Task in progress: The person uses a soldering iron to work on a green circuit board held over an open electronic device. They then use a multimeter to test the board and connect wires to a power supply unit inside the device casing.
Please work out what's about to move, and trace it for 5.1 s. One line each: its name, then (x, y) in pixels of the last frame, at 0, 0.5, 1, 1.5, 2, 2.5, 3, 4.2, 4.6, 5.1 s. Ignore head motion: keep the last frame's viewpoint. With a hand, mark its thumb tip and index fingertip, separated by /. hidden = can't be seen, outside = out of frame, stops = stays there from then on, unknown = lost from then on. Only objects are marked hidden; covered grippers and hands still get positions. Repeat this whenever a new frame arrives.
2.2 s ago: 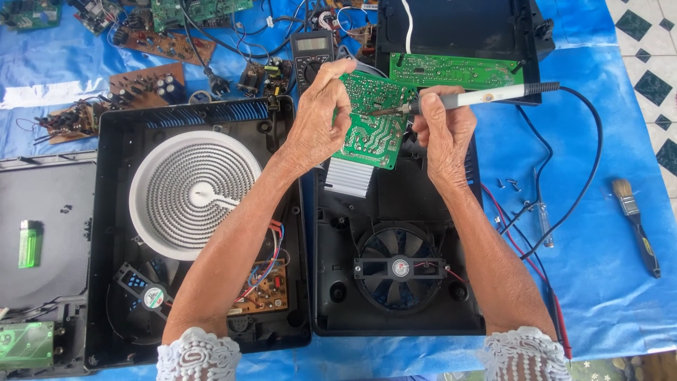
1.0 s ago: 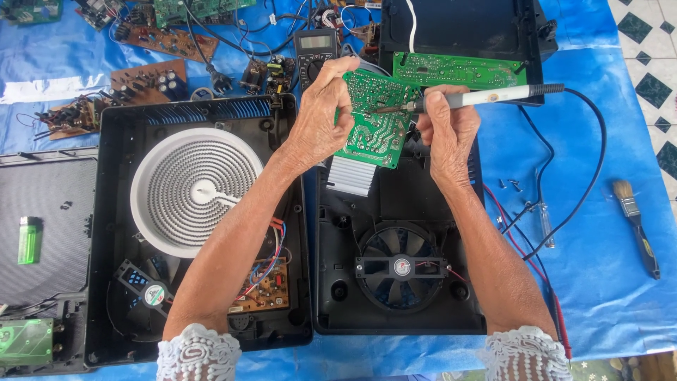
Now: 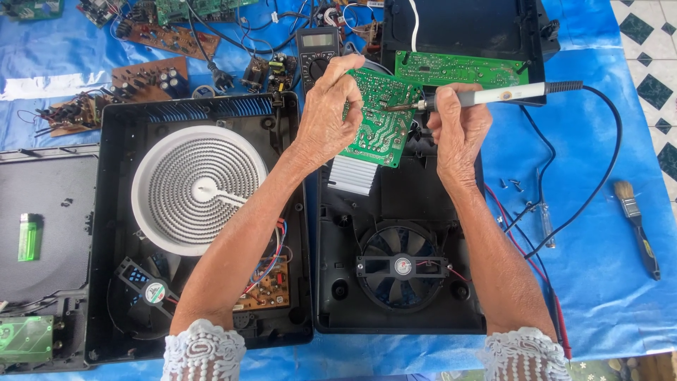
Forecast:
thin solder wire: (371, 110) (372, 111) (371, 110) (369, 110) (368, 110) (366, 110) (365, 110) (356, 110) (359, 111) (365, 109)
left hand: (346, 108)/(350, 112) (344, 107)/(352, 112) (347, 104)/(351, 110) (349, 104)/(350, 112) (363, 98)/(349, 112) (362, 97)/(352, 108) (343, 101)/(348, 108) (323, 120)/(335, 112) (324, 123)/(337, 121) (336, 124)/(345, 120)

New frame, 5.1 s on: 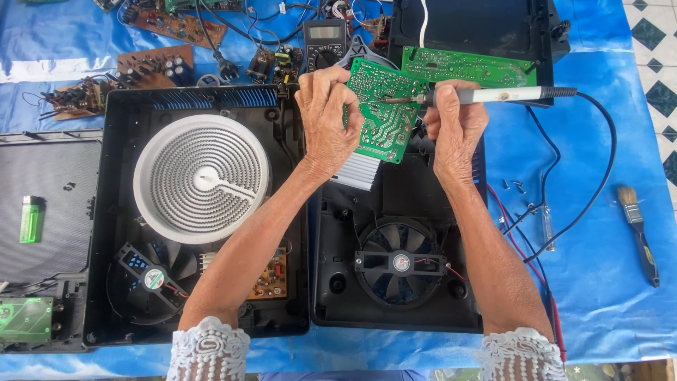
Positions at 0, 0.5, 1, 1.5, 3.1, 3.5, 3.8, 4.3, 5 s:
white and gray soldering iron: (480, 95) (482, 96) (478, 95) (475, 97) (476, 102) (457, 106) (455, 107) stops
thin solder wire: (369, 103) (368, 103) (366, 104) (364, 105) hidden (354, 100) (353, 100) (358, 102) (359, 103)
left hand: (339, 117)/(349, 112) (338, 118)/(348, 115) (344, 98)/(350, 109) (339, 96)/(349, 109) (335, 94)/(347, 90) (334, 111)/(342, 116) (340, 106)/(342, 113) (350, 123)/(350, 120) (347, 132)/(350, 125)
right hand: (449, 87)/(440, 93) (449, 87)/(440, 92) (446, 86)/(438, 91) (443, 89)/(435, 93) (444, 97)/(442, 86) (425, 103)/(426, 86) (426, 104)/(425, 86) stops

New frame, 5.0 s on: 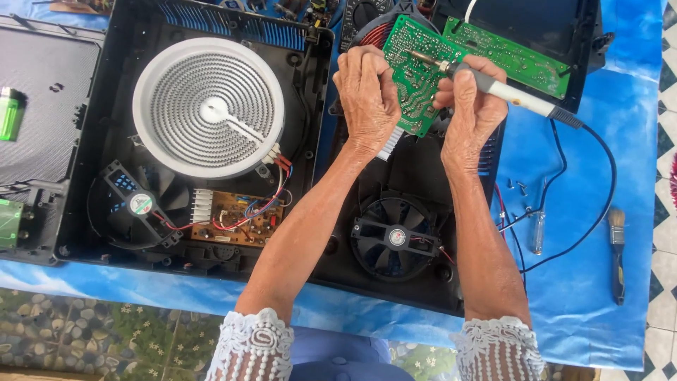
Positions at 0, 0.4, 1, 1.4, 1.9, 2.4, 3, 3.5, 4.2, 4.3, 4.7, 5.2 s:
white and gray soldering iron: (495, 88) (499, 87) (500, 88) (498, 85) (499, 85) (500, 87) (498, 89) (498, 89) (522, 87) (521, 87) (514, 84) (497, 81)
thin solder wire: (398, 62) (400, 62) (399, 66) (397, 62) (399, 49) (395, 50) (392, 47) (393, 46) (393, 51) (393, 53) (383, 66) (364, 74)
green circuit board with silver heatsink: (417, 77) (417, 77) (417, 77) (417, 77) (417, 77) (417, 77) (417, 77) (417, 77) (417, 77) (417, 77) (414, 87) (396, 91)
left hand: (376, 93)/(384, 84) (376, 96)/(383, 80) (374, 86)/(384, 75) (378, 89)/(380, 71) (370, 55)/(379, 49) (362, 42)/(374, 44) (351, 46)/(372, 43) (345, 51)/(370, 43) (364, 37)/(368, 45) (373, 45)/(372, 44) (369, 59)/(369, 44) (350, 64)/(349, 62)
right hand: (467, 74)/(466, 62) (469, 73)/(469, 63) (472, 74)/(469, 63) (470, 71)/(468, 62) (470, 70)/(469, 60) (470, 70)/(471, 59) (463, 70)/(466, 60) (462, 70)/(466, 58) (500, 67)/(493, 58) (502, 65)/(493, 55) (491, 63)/(483, 51) (475, 65)/(464, 51)

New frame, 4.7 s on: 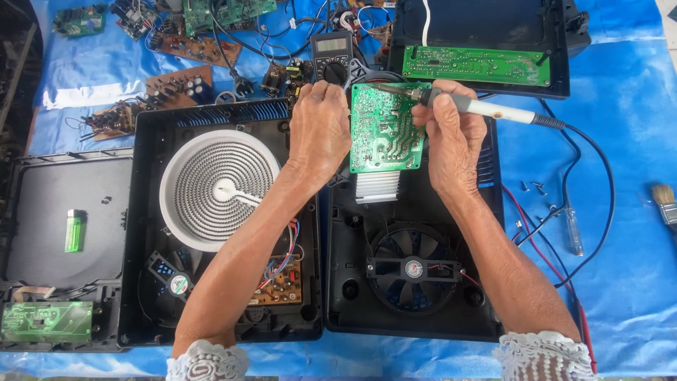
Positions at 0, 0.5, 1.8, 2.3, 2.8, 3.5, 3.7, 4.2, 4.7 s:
white and gray soldering iron: (474, 106) (456, 108) (469, 128) (454, 152) (452, 155) (507, 131) (493, 130) (465, 121) (462, 117)
thin solder wire: (358, 114) (341, 127) (354, 152) (370, 154) (372, 165) (343, 166) (332, 152) (338, 133) (341, 128)
green circuit board with silver heatsink: (387, 127) (371, 136) stops
left hand: (343, 112)/(339, 101) (326, 123)/(324, 122) (328, 148)/(335, 152) (347, 148)/(350, 154) (359, 161)/(355, 171) (317, 173)/(325, 170) (311, 151)/(314, 158) (323, 131)/(320, 134) (313, 123)/(318, 128)
right hand: (444, 94)/(436, 83) (429, 100)/(418, 89) (410, 134)/(411, 130) (391, 153)/(388, 141) (385, 160)/(387, 160) (474, 106)/(463, 109) (485, 117)/(447, 106) (403, 126)/(415, 109) (403, 122)/(415, 106)

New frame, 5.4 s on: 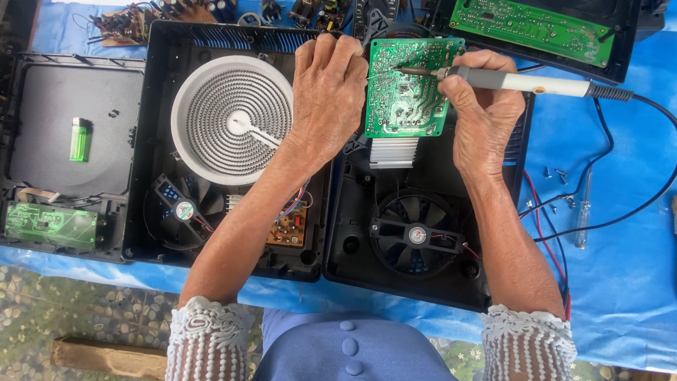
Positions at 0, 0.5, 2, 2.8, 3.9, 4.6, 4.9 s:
white and gray soldering iron: (514, 81) (517, 81) (513, 80) (511, 81) (501, 83) stops
left hand: (351, 62)/(356, 69) (349, 69)/(356, 74) (350, 62)/(357, 73) (350, 64)/(356, 73) (343, 72)/(355, 68) (339, 77)/(349, 76) (336, 83)/(345, 77)
right hand: (446, 77)/(468, 63) (456, 73)/(472, 61) (453, 73)/(466, 63) (448, 75)/(463, 66) (440, 79)/(456, 67) stops

